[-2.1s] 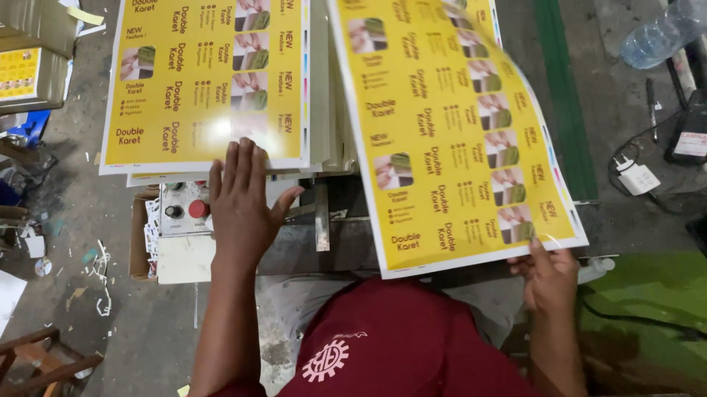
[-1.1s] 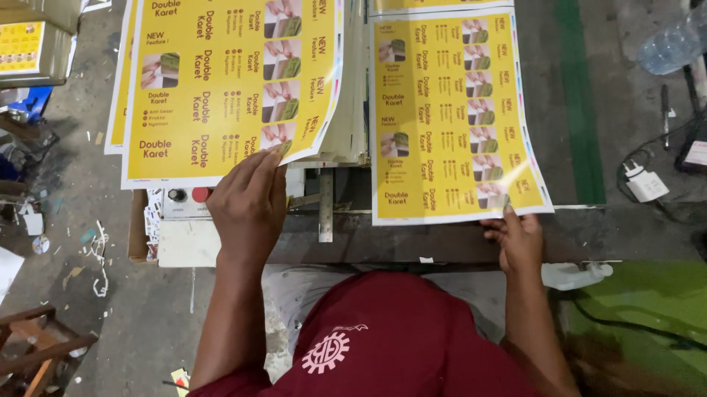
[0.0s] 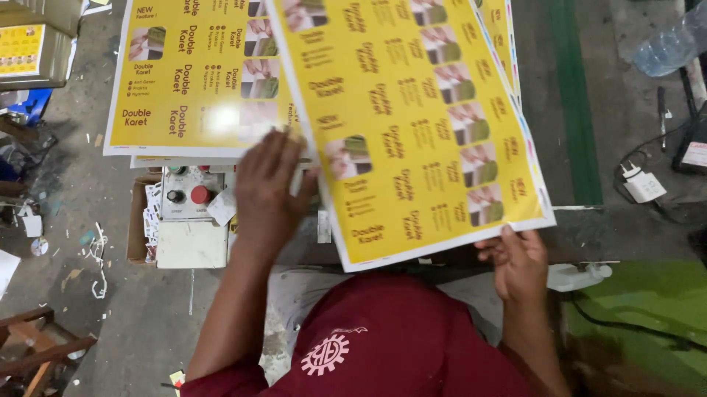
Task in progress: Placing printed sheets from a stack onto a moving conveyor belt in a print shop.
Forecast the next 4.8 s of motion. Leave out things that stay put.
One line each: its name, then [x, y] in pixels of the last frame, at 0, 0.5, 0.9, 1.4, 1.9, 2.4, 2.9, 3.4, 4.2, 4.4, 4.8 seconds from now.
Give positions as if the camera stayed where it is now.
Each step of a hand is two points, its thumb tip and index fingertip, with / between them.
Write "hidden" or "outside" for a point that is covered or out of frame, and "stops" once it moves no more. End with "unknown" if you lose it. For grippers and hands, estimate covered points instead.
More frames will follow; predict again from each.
yellow printed sheet: [409, 116] [468, 137] [457, 149] [451, 111] [466, 63] [466, 63] [466, 63] [466, 63] hidden hidden hidden
yellow printed sheet: [197, 72] [222, 74] [243, 74] [242, 71] [308, 100] [392, 116] [457, 146] [452, 151] [477, 82] stops
yellow printed sheet: hidden hidden [136, 78] [136, 78] [136, 78] [136, 78] [208, 68] [239, 63] [295, 97] [329, 114] [419, 116]
left hand: [315, 166]/[300, 138] [281, 163]/[277, 145] [293, 158]/[293, 146] [302, 164]/[300, 151] [413, 211]/[409, 198] [340, 189]/[330, 158] [283, 167]/[272, 145] [294, 163]/[292, 144] [369, 201]/[370, 187] [421, 213]/[420, 197] [328, 175]/[310, 144]
right hand: [508, 230]/[505, 222] [533, 258]/[531, 252] [520, 259]/[518, 251] [510, 210]/[512, 201] [445, 227]/[439, 210] [496, 227]/[492, 222] [529, 256]/[528, 247] [524, 259]/[522, 253] [467, 222]/[466, 203] [438, 226]/[432, 211] [512, 227]/[509, 222]

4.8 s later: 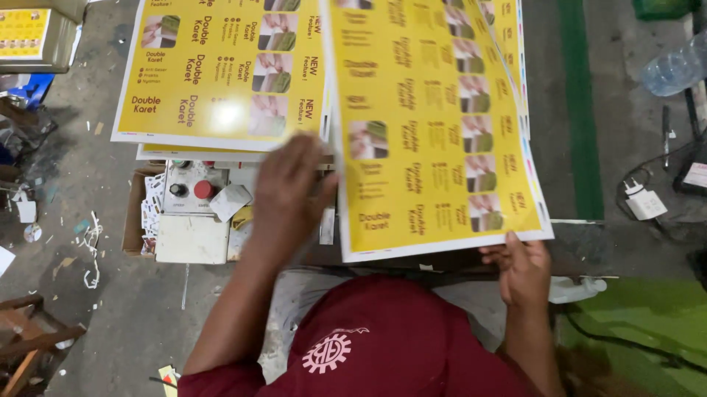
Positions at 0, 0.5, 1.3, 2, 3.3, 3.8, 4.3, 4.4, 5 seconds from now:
yellow printed sheet: [431, 121] [471, 158] [466, 133] [471, 24] [471, 24] [471, 24] hidden hidden hidden
yellow printed sheet: [226, 68] [233, 67] [273, 69] [358, 106] [471, 164] [462, 130] [498, 93] stops
yellow printed sheet: hidden hidden [193, 61] [193, 61] [274, 64] [291, 67] [361, 92] [409, 107] [451, 140]
left hand: [338, 174]/[323, 143] [285, 158]/[282, 145] [308, 160]/[309, 155] [444, 217]/[437, 202] [292, 147]/[289, 139] [311, 154]/[310, 148] [386, 201]/[387, 192] [416, 207]/[417, 197] [323, 160]/[295, 122]
right hand: [513, 236]/[511, 231] [531, 270]/[528, 265] [517, 237]/[514, 233] [435, 232]/[429, 211] [529, 269]/[525, 269] [511, 229]/[509, 225] [472, 228]/[470, 209] [451, 231]/[448, 206] [538, 241]/[534, 238]

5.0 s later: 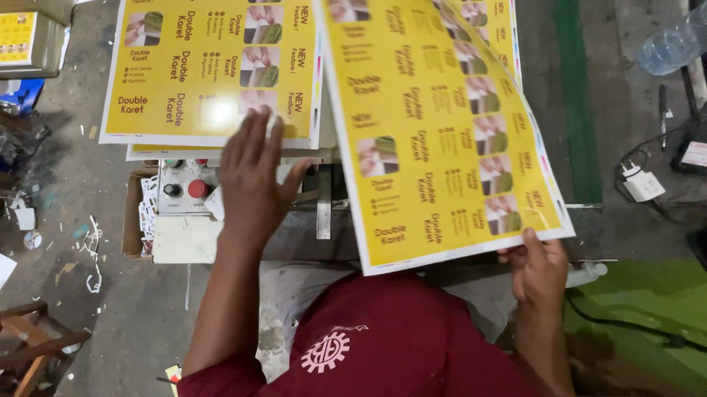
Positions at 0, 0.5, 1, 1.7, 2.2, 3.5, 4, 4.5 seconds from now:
yellow printed sheet: [436, 132] [464, 151] [460, 136] [487, 71] [487, 71] [487, 71] hidden hidden
yellow printed sheet: [210, 68] [217, 62] [242, 72] [285, 93] [382, 110] [459, 135] [444, 18] [444, 18]
yellow printed sheet: hidden hidden [159, 64] [159, 64] [159, 64] [261, 64] [267, 86] [359, 111]
left hand: [312, 158]/[281, 119] [268, 136]/[265, 124] [298, 155]/[295, 148] [358, 207]/[358, 198] [403, 223]/[401, 191] [304, 164]/[303, 151] [319, 191]/[321, 180] [445, 236]/[431, 204]
right hand: [533, 230]/[530, 227] [536, 253]/[533, 252] [520, 248]/[517, 248] [481, 223]/[480, 206] [490, 211]/[486, 203] [527, 243]/[523, 242] [517, 225]/[523, 214] [459, 214]/[454, 205]

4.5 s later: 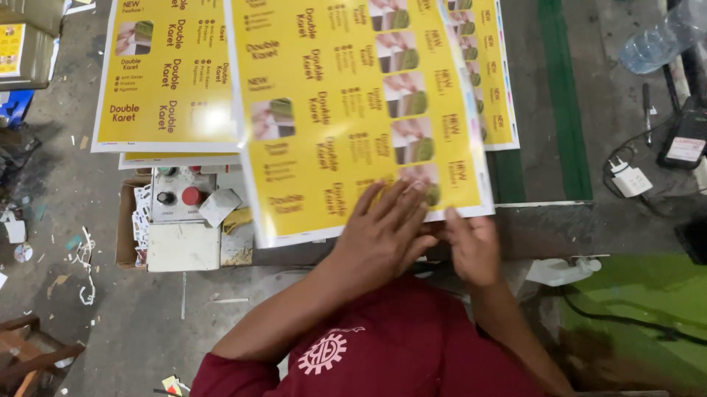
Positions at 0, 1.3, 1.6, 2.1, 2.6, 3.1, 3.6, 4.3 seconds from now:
yellow printed sheet: [353, 110] [455, 149] [449, 123] [463, 92] [463, 92] [463, 92] [463, 92] hidden
yellow printed sheet: [168, 75] [245, 78] [246, 82] [294, 101] [378, 112] [453, 130] [460, 148] [449, 105]
yellow printed sheet: hidden [139, 77] [139, 77] [139, 77] [139, 77] [219, 73] [240, 67] [254, 80]
left hand: [440, 234]/[427, 203] [298, 164]/[297, 155] [305, 163]/[304, 151] [378, 208]/[375, 196] [378, 198]/[366, 171] [299, 169]/[274, 140] [283, 156]/[282, 143] [300, 177]/[301, 166]
right hand: [455, 214]/[450, 205] [525, 251]/[521, 252] [514, 223]/[513, 220] [465, 222]/[462, 204] [485, 213]/[479, 206] [538, 243]/[536, 242] [532, 249]/[529, 250] [512, 223]/[523, 213]

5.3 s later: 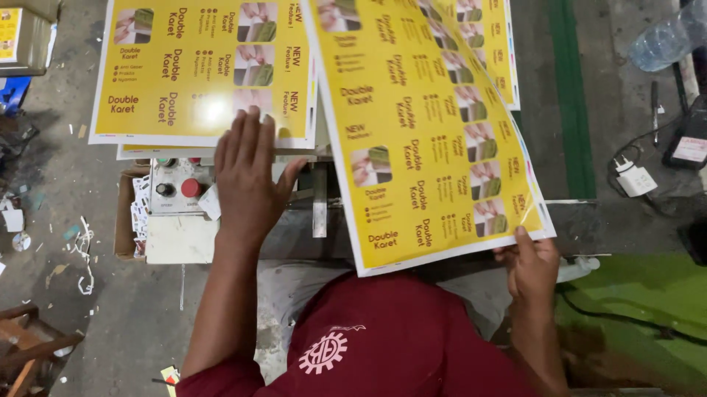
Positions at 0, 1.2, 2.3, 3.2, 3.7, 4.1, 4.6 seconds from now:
yellow printed sheet: [425, 132] [453, 119] [500, 51] [500, 51] hidden hidden hidden
yellow printed sheet: [204, 68] [223, 68] [397, 117] [456, 149] [449, 111] outside outside
yellow printed sheet: hidden hidden [190, 78] [212, 70] [208, 65] [254, 88] [343, 99]
left hand: [306, 157]/[270, 118] [285, 163]/[286, 148] [345, 194]/[334, 161] [272, 167]/[267, 159] [230, 137]/[233, 138] [319, 178]/[324, 169] [420, 232]/[415, 201]
right hand: [523, 229]/[521, 228] [518, 216]/[516, 213] [509, 213]/[506, 207] [526, 249]/[522, 248] [516, 209]/[513, 208] [487, 217]/[486, 201] [456, 198]/[451, 187]

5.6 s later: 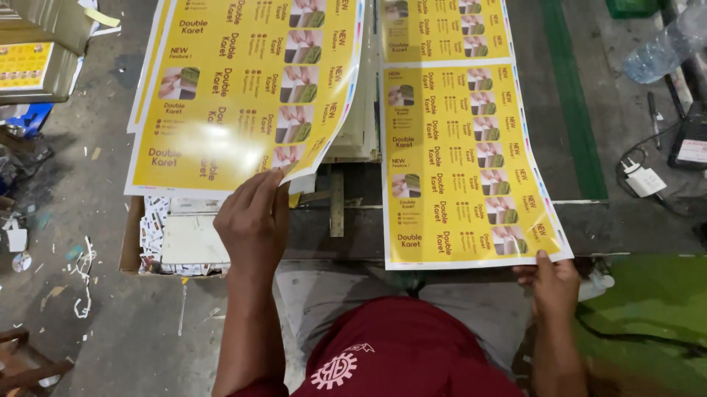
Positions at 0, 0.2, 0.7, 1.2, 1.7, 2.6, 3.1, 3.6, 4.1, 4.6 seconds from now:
yellow printed sheet: [464, 165] [470, 160] [457, 109] outside outside outside outside outside hidden hidden
yellow printed sheet: [245, 88] [253, 82] [248, 65] [368, 78] [428, 135] [468, 156] [456, 110] [498, 74] stops
yellow printed sheet: hidden hidden [142, 76] [142, 76] [142, 76] [259, 55] [259, 59] [354, 101] [440, 137] [466, 179]
yellow printed sheet: hidden hidden hidden hidden hidden [134, 61] [134, 61] [134, 61] [134, 61] [216, 57]
left hand: [279, 185]/[276, 172] [275, 187]/[271, 174] [268, 186]/[268, 183] [434, 213]/[432, 195] [316, 181]/[298, 150] [307, 175]/[306, 164] [309, 166]/[314, 158] [438, 221]/[436, 214] [323, 171]/[306, 143] [277, 151]/[273, 137]
right hand: [544, 255]/[539, 253] [547, 251]/[543, 248] [523, 197]/[526, 193] [432, 213]/[410, 220] [509, 243]/[505, 229] [532, 253]/[525, 249] [511, 196]/[512, 189] [440, 238]/[431, 225] [519, 241]/[514, 235] [543, 271]/[538, 265]

